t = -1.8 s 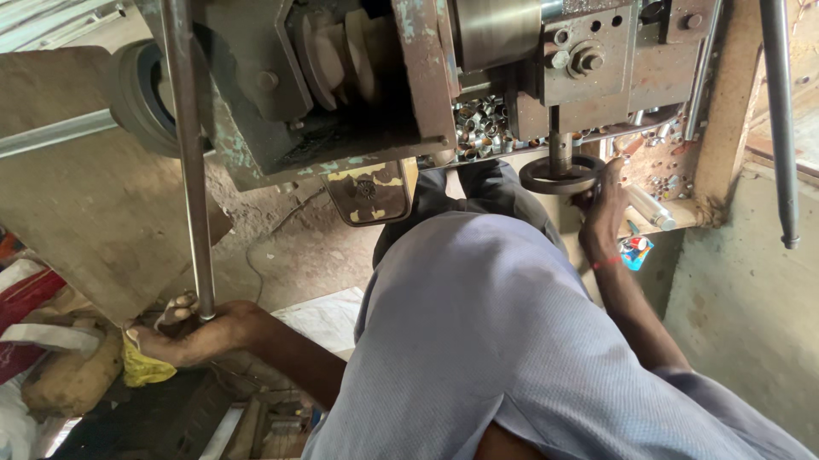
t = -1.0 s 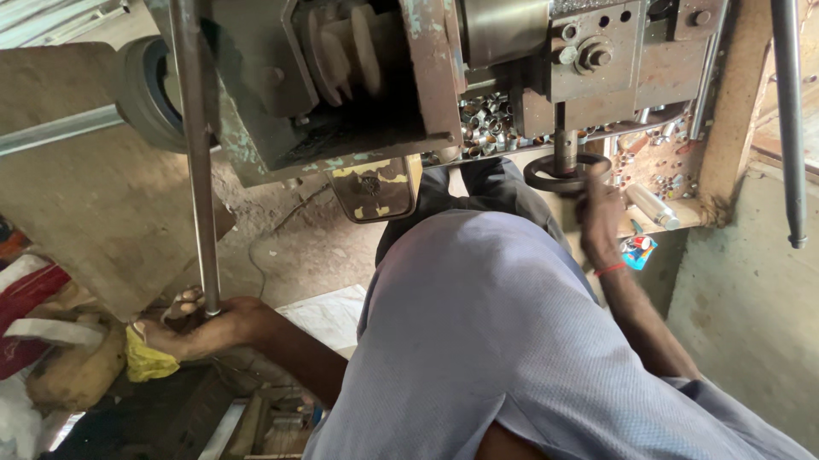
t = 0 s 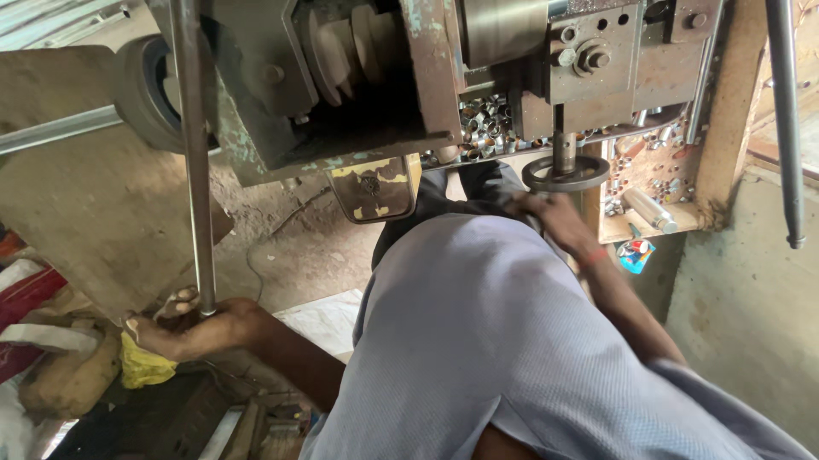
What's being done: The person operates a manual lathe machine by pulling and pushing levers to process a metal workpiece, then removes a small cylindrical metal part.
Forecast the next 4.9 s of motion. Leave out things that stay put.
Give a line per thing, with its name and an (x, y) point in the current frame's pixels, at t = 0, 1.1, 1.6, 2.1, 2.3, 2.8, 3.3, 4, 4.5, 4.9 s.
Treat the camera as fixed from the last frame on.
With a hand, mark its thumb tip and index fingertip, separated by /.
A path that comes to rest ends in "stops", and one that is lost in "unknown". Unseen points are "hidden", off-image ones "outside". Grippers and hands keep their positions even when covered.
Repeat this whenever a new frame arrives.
left hand: (149, 336)/(129, 315) (146, 337)/(139, 309) (147, 338)/(134, 311) (201, 299)/(161, 332) (156, 337)/(126, 325) (141, 336)/(142, 309) (146, 342)/(139, 310) (159, 332)/(131, 324) (168, 331)/(128, 342) (148, 338)/(144, 314)
right hand: (537, 194)/(532, 202) (643, 152)/(600, 183) (558, 172)/(560, 172) (549, 168)/(536, 165) (529, 195)/(528, 198) (580, 169)/(558, 192) (639, 151)/(587, 181) (581, 175)/(571, 166) (545, 175)/(543, 175) (559, 178)/(555, 173)

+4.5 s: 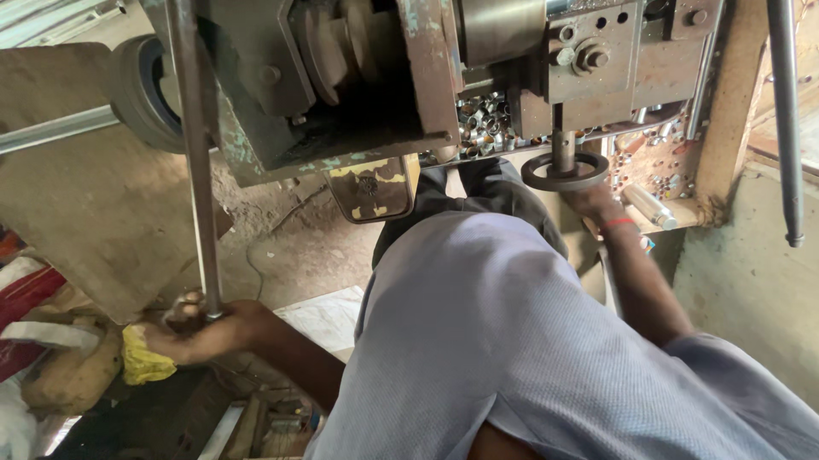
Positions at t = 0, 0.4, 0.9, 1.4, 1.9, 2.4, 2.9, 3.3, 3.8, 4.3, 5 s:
long steel lever: (197, 155) (194, 156) (193, 154) (194, 150) (193, 152) (207, 151) (217, 160) (216, 156) (192, 148) stops
left hand: (167, 332)/(127, 343) (146, 338)/(143, 314) (143, 344)/(140, 309) (143, 338)/(142, 310) (150, 338)/(131, 315) (195, 304)/(159, 334) (219, 308)/(184, 336) (220, 305)/(182, 333) (146, 336)/(135, 316) (159, 333)/(133, 317) (142, 338)/(139, 310)
right hand: (544, 173)/(542, 172) (558, 176)/(554, 170) (644, 150)/(591, 159) (652, 149)/(598, 175) (581, 174)/(575, 173) (547, 172)/(542, 161) (538, 169)/(534, 161) (525, 176)/(519, 170) (571, 194)/(568, 198) (620, 165)/(579, 176) (615, 160)/(585, 183)

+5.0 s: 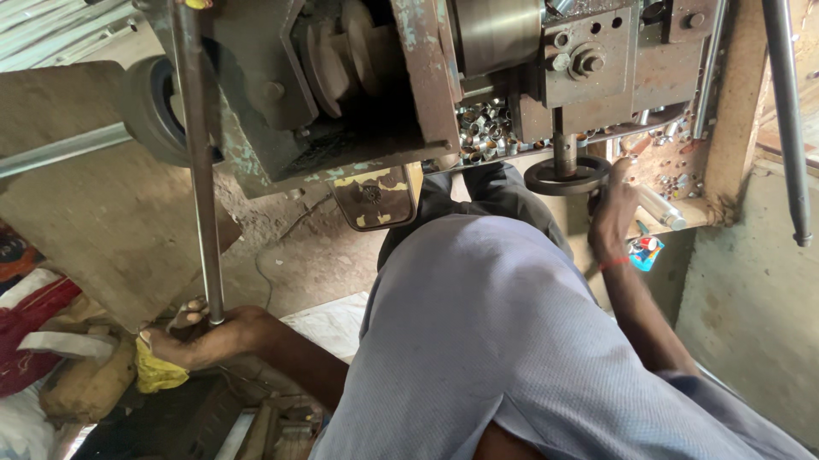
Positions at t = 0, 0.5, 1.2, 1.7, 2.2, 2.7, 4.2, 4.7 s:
left hand: (156, 348)/(152, 320) (167, 343)/(139, 337) (174, 342)/(145, 326) (154, 352)/(150, 318) (155, 350)/(149, 318) (188, 315)/(153, 332) (160, 352)/(145, 320) (159, 347)/(144, 318)
right hand: (618, 163)/(589, 186) (567, 202)/(548, 203) (573, 182)/(565, 171) (638, 162)/(591, 168) (650, 153)/(612, 188) (586, 178)/(579, 176) (640, 150)/(595, 181) (527, 191)/(529, 194)

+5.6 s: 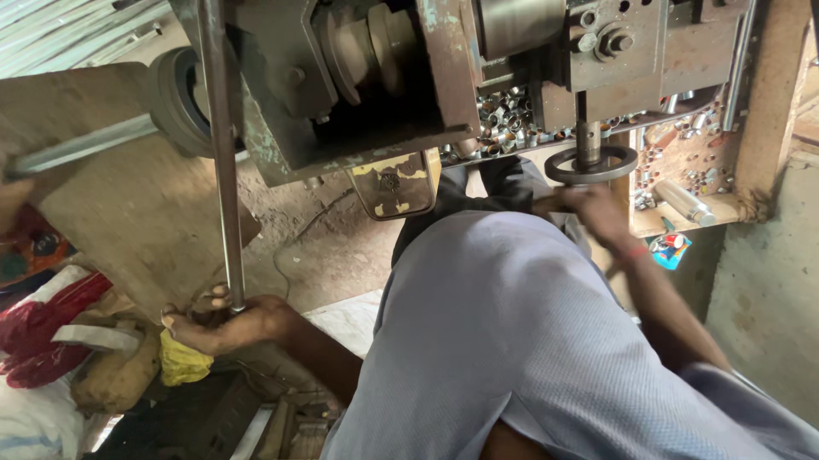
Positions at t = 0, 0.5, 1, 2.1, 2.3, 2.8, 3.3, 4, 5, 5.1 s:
long steel lever: (225, 151) (231, 153) (252, 158) (226, 152) (226, 152) (228, 155) (226, 154) (224, 153) (228, 163) (229, 163)
left hand: (218, 303)/(179, 320) (219, 302)/(188, 325) (255, 304)/(219, 321) (176, 328)/(195, 306) (191, 318)/(176, 321) (207, 305)/(175, 316) (193, 320)/(168, 314) (215, 302)/(179, 318) (214, 296)/(177, 318) (200, 311)/(168, 316)
right hand: (565, 192)/(555, 196) (570, 166)/(563, 162) (548, 193)/(538, 192) (612, 180)/(596, 170) (556, 185)/(558, 186) (676, 140)/(635, 180) (685, 134)/(631, 170) (584, 195)/(570, 193) (577, 178)/(571, 180) (633, 159)/(601, 174)

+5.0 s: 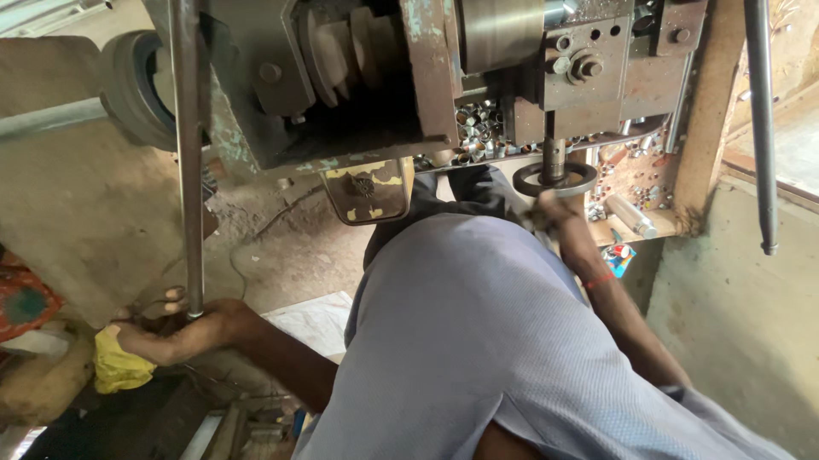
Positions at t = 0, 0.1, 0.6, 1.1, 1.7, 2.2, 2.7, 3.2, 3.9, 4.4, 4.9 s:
long steel lever: (189, 157) (190, 156) (190, 159) (191, 160) (208, 166) (192, 160) (195, 163) (195, 161) (209, 166) (193, 161) (192, 159)
left hand: (168, 300)/(124, 323) (150, 315)/(113, 321) (167, 299)/(125, 332) (169, 300)/(125, 332) (194, 301)/(150, 340) (167, 302)/(121, 332) (173, 297)/(127, 332) (171, 299)/(122, 327) (192, 302)/(151, 338) (169, 302)/(124, 333) (175, 299)/(119, 329)
right hand: (542, 190)/(536, 192) (593, 176)/(564, 188) (629, 156)/(577, 180) (526, 188)/(528, 199) (537, 176)/(516, 165) (548, 182)/(540, 176) (629, 154)/(574, 169) (558, 180)/(540, 201) (534, 175)/(517, 164) (556, 183)/(549, 174) (630, 158)/(575, 171)

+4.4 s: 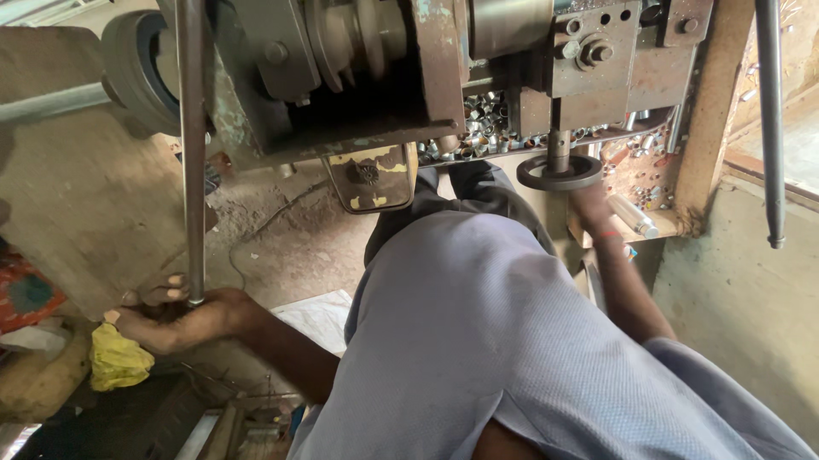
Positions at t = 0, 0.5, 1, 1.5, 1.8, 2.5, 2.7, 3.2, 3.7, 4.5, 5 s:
long steel lever: (193, 146) (192, 144) (191, 140) (190, 142) (205, 146) (191, 138) (187, 135) (185, 129) (185, 129) (182, 131) (183, 138)
left hand: (167, 288)/(121, 318) (173, 285)/(115, 314) (126, 321)/(116, 295) (148, 314)/(112, 307) (196, 285)/(151, 322) (125, 320)/(122, 296) (123, 324)/(122, 289) (115, 318)/(133, 290) (119, 315)/(136, 294) (115, 319)/(118, 290) (126, 327)/(112, 292)
right hand: (559, 176)/(552, 167) (634, 150)/(579, 164) (609, 158)/(580, 191) (555, 202)/(535, 198) (539, 169)/(517, 158) (562, 170)/(546, 190) (636, 155)/(580, 165) (636, 154)/(590, 190) (567, 189)/(551, 191) (567, 180)/(554, 165) (627, 153)/(578, 165)

